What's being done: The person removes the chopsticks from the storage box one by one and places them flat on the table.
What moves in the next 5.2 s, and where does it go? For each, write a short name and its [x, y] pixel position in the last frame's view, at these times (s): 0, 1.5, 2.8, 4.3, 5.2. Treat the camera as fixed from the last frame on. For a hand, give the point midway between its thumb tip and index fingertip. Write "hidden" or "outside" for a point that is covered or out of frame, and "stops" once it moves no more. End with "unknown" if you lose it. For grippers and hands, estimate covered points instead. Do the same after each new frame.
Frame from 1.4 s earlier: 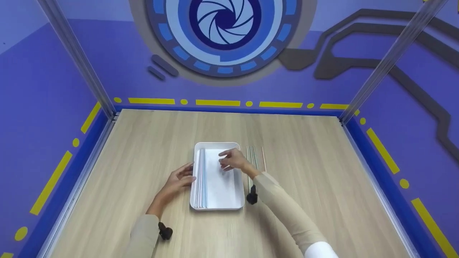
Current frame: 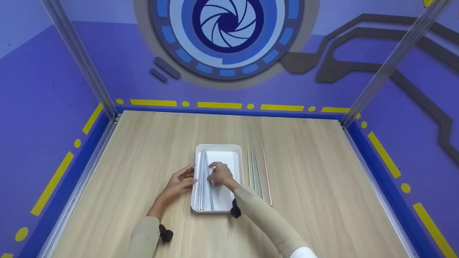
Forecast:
pale blue-green chopstick: [209, 181] [221, 177] [259, 170] [273, 178] [273, 177]
right hand: [211, 176] [224, 169] [262, 163] [276, 172] [268, 161]

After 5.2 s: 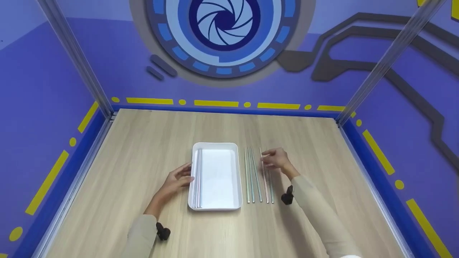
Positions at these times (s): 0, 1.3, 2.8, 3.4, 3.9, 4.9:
light blue chopstick: [201, 178] [201, 178] [214, 177] [217, 176] [225, 172] [255, 167]
right hand: [264, 159] [207, 170] [215, 171] [217, 167] [225, 164] [256, 160]

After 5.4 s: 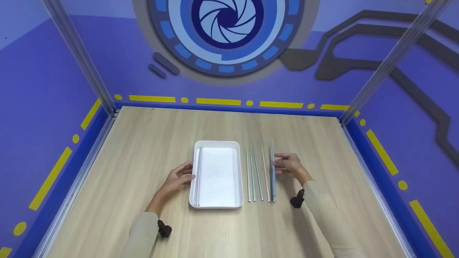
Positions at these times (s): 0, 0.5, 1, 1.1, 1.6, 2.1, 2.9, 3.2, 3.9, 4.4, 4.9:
pink chopstick: [200, 176] [200, 176] [200, 176] [200, 176] [200, 176] [200, 176] [200, 176] [200, 176] [211, 177] stops
right hand: [275, 161] [280, 168] [280, 170] [280, 170] [281, 166] [261, 159] [209, 168] [205, 168] [211, 171] [213, 169] [216, 166]

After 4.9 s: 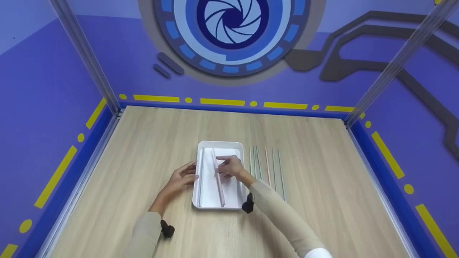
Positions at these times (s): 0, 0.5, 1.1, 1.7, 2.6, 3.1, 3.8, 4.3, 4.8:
pink chopstick: [217, 176] [229, 169] [246, 165] [260, 168] [290, 178] stops
right hand: [220, 166] [229, 161] [246, 157] [261, 159] [291, 172] [290, 172] [288, 165] [261, 160] [228, 162]

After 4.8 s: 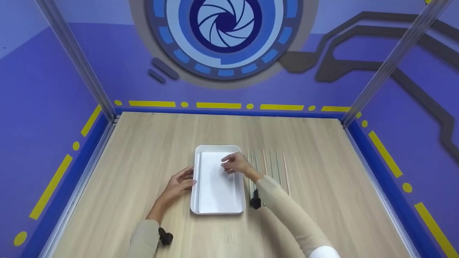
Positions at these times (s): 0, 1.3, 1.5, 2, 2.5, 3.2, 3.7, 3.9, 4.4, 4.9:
pale green chopstick: [199, 181] [200, 182] [206, 182] [216, 183] [216, 182] [224, 174] [237, 168] [242, 167] [269, 163] [289, 170]
right hand: [225, 166] [205, 174] [208, 175] [214, 177] [216, 176] [224, 164] [238, 159] [243, 159] [270, 155] [290, 161]

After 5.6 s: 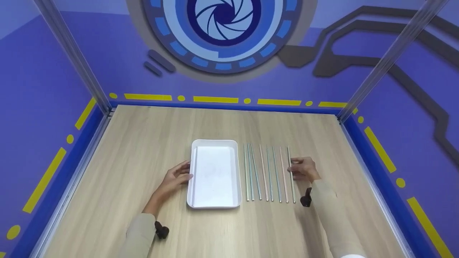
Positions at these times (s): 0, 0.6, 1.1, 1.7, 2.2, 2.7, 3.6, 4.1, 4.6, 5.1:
lilac chopstick: [194, 176] [194, 176] [194, 176] [194, 176] [194, 176] [195, 176] [216, 176] [219, 173] [223, 168] [234, 166]
right hand: [292, 167] [292, 166] [281, 159] [233, 158] [208, 169] [201, 168] [216, 172] [219, 168] [224, 162] [234, 157]

